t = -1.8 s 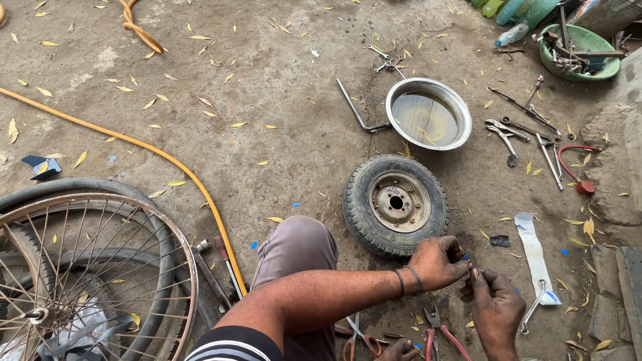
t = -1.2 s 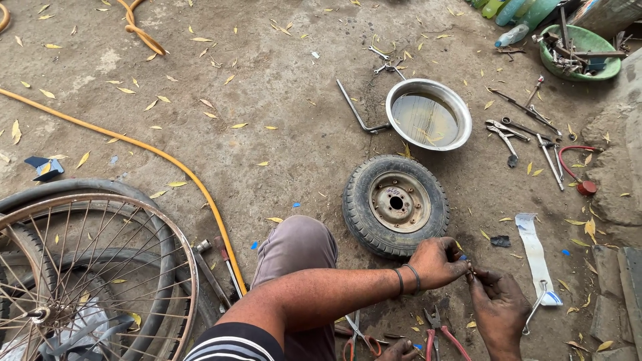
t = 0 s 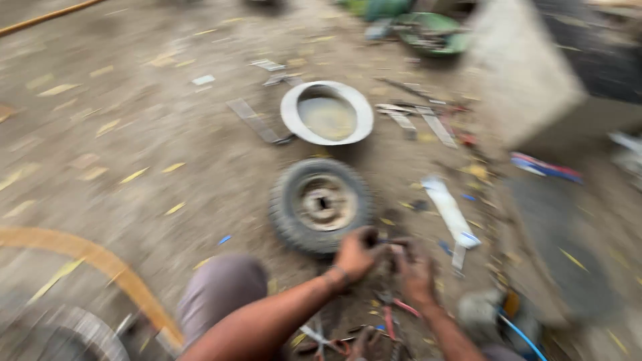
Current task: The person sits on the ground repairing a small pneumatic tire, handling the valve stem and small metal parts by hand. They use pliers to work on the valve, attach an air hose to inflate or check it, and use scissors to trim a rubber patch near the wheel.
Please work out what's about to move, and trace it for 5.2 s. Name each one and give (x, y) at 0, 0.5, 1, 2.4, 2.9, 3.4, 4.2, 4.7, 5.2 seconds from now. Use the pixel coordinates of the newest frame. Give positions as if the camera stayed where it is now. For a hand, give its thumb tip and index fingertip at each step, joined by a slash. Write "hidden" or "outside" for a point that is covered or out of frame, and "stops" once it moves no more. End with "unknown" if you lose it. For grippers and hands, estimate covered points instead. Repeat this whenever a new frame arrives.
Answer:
small metal valve stem with blue end: (387, 244) (391, 248) (404, 235) (401, 229) (411, 223) (400, 223) (405, 226) (408, 219) (410, 211)
left hand: (385, 247)/(375, 243) (386, 246)/(376, 248) (400, 234)/(391, 233) (404, 227)/(396, 231) (408, 220)/(400, 225) (400, 216)/(391, 211) (405, 219)/(397, 219) (407, 211)/(399, 211) (408, 209)/(402, 210)
right hand: (393, 249)/(389, 245) (399, 253)/(403, 251) (404, 251)/(412, 240) (410, 232)/(412, 235) (413, 228)/(411, 234) (406, 230)/(401, 233) (403, 235)/(407, 229) (402, 229)/(406, 227) (404, 219)/(411, 215)

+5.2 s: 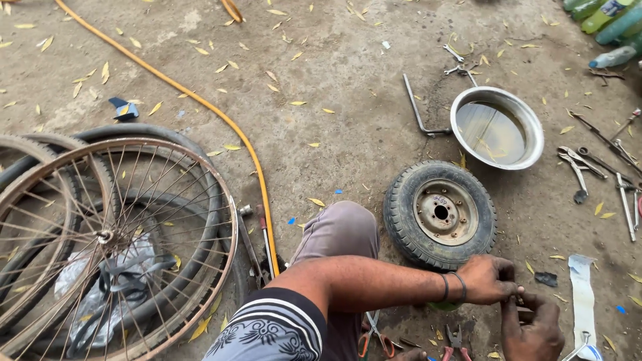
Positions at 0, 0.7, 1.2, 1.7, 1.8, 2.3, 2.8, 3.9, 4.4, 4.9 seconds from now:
small metal valve stem with blue end: (519, 295) (524, 299) (527, 302) (535, 307) (534, 303) (535, 307) (536, 305) (532, 303) (526, 301) (524, 301)
left hand: (519, 292)/(508, 287) (523, 290)/(513, 292) (527, 296)/(517, 297) (532, 303)/(522, 302) (534, 301)/(523, 300) (534, 306)/(525, 304) (534, 301)/(526, 301) (531, 300)/(523, 300) (525, 295)/(517, 295) (527, 297)/(517, 295)
right hand: (506, 299)/(517, 300) (521, 304)/(528, 305) (533, 304)/(534, 309) (542, 309)/(530, 306) (540, 308)/(531, 308) (544, 312)/(535, 313) (543, 310)/(537, 310) (539, 306)/(532, 306) (524, 306)/(517, 304) (524, 306)/(516, 309)

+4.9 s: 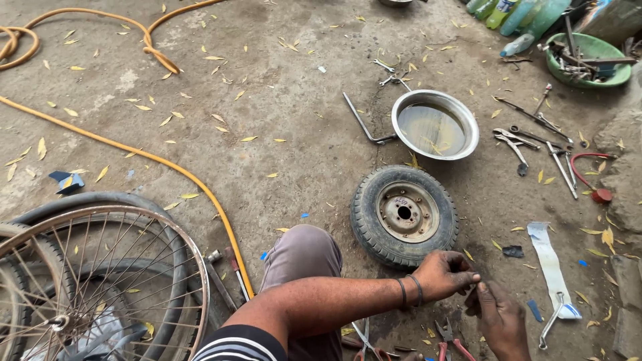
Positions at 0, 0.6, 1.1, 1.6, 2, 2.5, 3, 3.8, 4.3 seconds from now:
small metal valve stem with blue end: (478, 282) (483, 282) (485, 283) (487, 282) (485, 271) (492, 282) (487, 285) stops
left hand: (477, 277)/(470, 277) (484, 278)/(472, 279) (484, 280)/(472, 279) (484, 274)/(472, 275) (483, 262)/(471, 265) (488, 282)/(476, 279) (485, 282)/(470, 280) (486, 286)/(473, 282) (487, 292)/(474, 285)
right hand: (480, 286)/(475, 291) (486, 287)/(480, 283) (488, 287)/(481, 281) (505, 283)/(485, 284) (494, 279)/(487, 274) (499, 283)/(483, 280) (492, 288)/(482, 283) stops

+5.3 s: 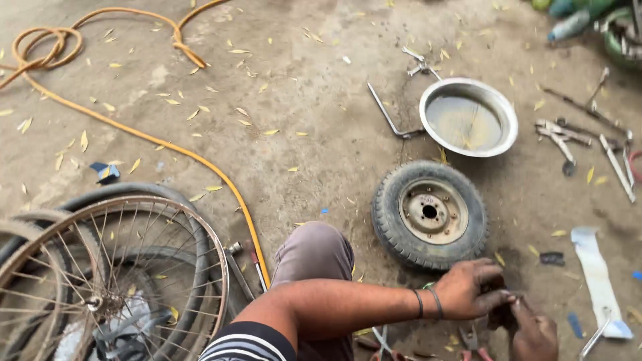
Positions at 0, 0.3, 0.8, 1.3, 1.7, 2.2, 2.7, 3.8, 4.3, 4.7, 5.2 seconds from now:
red-handled pliers: (472, 347) (472, 347) (472, 347) (472, 347) (472, 347) (472, 347) (472, 347) hidden hidden (598, 292) (533, 273)
small metal valve stem with blue end: (514, 299) (519, 298) (527, 295) (514, 294) (505, 276) hidden hidden (495, 198) (500, 212) (496, 208) (482, 212)
left hand: (508, 292)/(496, 282) (524, 318)/(510, 308) (519, 311)/(509, 296) (504, 303)/(498, 289) (499, 277)/(495, 268) (492, 306)/(492, 298) (477, 196)/(480, 195) (491, 196)/(481, 200) (492, 202)/(489, 207) (495, 198)/(484, 209) (473, 195)/(472, 205)
right hand: (518, 298)/(501, 294) (526, 312)/(511, 320) (537, 303)/(521, 307) (519, 302)/(505, 303) (515, 302)/(506, 301) (525, 330)/(529, 331) (482, 347)/outside (526, 326)/(537, 319) (577, 326)/(586, 300) (552, 328)/(569, 288) (537, 329)/(535, 278)

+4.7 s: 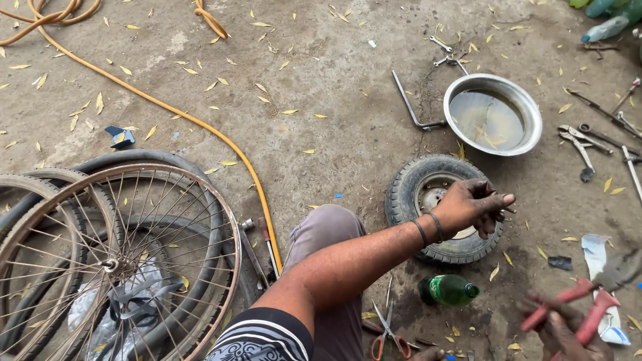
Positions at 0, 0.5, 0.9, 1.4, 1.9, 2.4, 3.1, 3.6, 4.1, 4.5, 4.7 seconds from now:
red-handled pliers: (594, 293) (537, 270) (529, 279) (517, 300) (526, 287) (525, 290) (518, 298) (512, 295) (515, 287) (515, 298) (515, 290)
small metal valve stem with blue end: (509, 209) (495, 211) (498, 236) (511, 247) (506, 242) (506, 244) (502, 250) (500, 247) (495, 243) (502, 248) (498, 248)
left hand: (509, 198)/(496, 208) (489, 194)/(485, 203) (504, 226)/(491, 233) (522, 241)/(504, 234) (515, 235)/(501, 228) (516, 238)/(501, 231) (514, 243)/(500, 238) (512, 241)/(498, 235) (507, 236)/(489, 231) (515, 242)/(496, 236) (509, 239)/(493, 234)
right hand: (545, 322)/(566, 287) (533, 320)/(538, 275) (533, 331)/(533, 286) (512, 341)/(496, 311) (520, 329)/(527, 301) (516, 332)/(526, 306) (510, 336)/(518, 307) (506, 335)/(516, 304) (512, 334)/(520, 296) (501, 333)/(502, 300) (505, 329)/(519, 310)

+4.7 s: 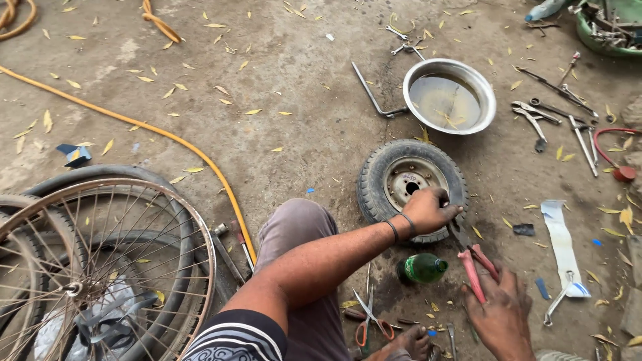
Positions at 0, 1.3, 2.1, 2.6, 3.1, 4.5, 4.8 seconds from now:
red-handled pliers: (469, 256) (473, 259) (468, 264) (469, 263) (462, 274) (465, 262) (467, 263)
small metal valve stem with blue end: (453, 221) (456, 222) (447, 224) (443, 228) (449, 229) stops
left hand: (461, 210)/(448, 208) (465, 212)/(450, 206) (450, 205)/(439, 214) (452, 211)/(438, 221) (461, 216)/(445, 218) stops
right hand: (466, 293)/(476, 274) (469, 297)/(476, 273) (468, 308)/(470, 272) (479, 312)/(479, 286) (456, 314)/(458, 285) (463, 306)/(466, 278) (464, 303)/(470, 277)

